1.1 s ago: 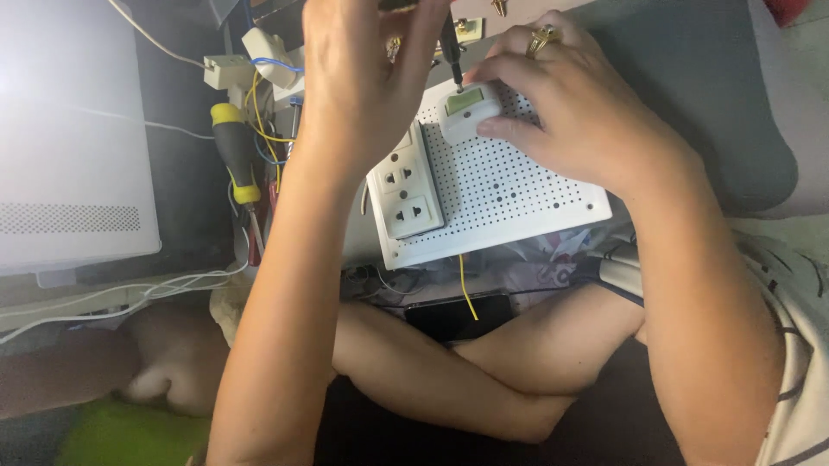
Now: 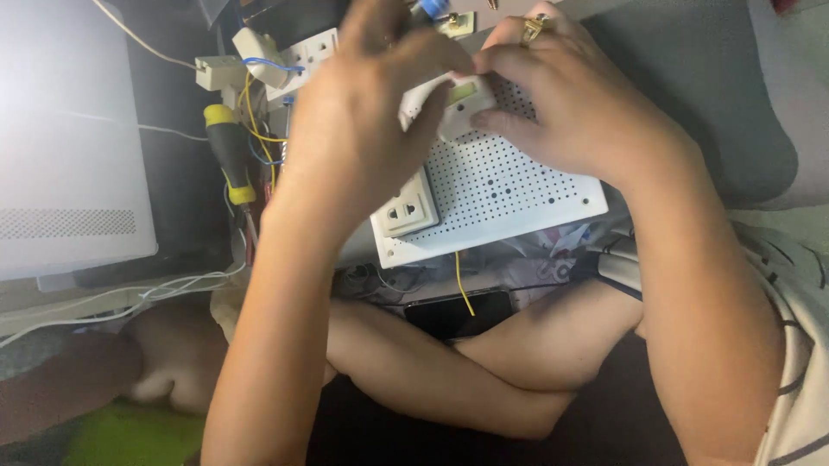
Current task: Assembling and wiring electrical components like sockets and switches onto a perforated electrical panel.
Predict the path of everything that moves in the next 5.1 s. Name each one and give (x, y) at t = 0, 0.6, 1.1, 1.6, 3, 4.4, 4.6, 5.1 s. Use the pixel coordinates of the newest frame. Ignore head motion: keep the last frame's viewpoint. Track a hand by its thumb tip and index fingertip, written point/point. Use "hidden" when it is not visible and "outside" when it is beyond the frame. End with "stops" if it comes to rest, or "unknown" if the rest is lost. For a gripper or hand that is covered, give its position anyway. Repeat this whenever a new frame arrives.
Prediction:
small black screwdriver with blue cap: (420, 18) (420, 79) (435, 84) (441, 91) (443, 162) (447, 163) (445, 167) (399, 175)
left hand: (420, 87)/(458, 57) (450, 135)/(462, 94) (439, 124)/(458, 97) (434, 131)/(459, 105) (446, 193)/(428, 206) (447, 196)/(435, 211) (442, 198)/(424, 214) (413, 174)/(374, 192)

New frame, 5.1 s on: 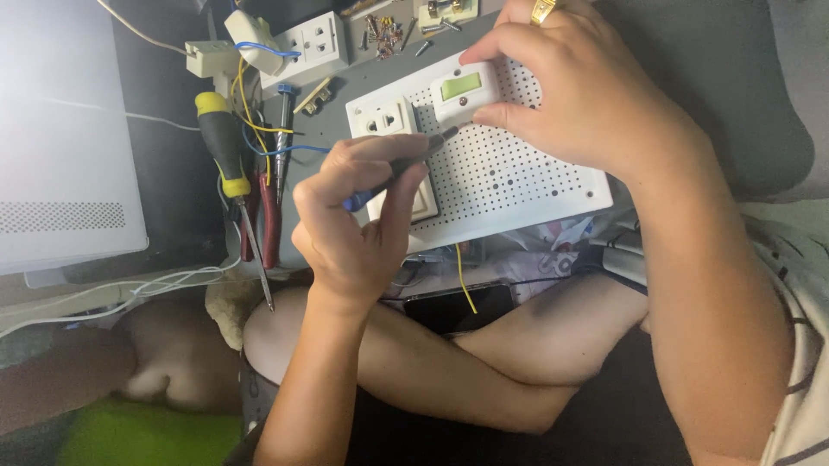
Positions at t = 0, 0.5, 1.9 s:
small black screwdriver with blue cap: (398, 168) (377, 108) (437, 18)
left hand: (412, 167)/(371, 187) (401, 99)/(380, 84) (431, 27)/outside
right hand: (478, 120)/(470, 65) (480, 123)/(474, 70) (484, 126)/(487, 72)

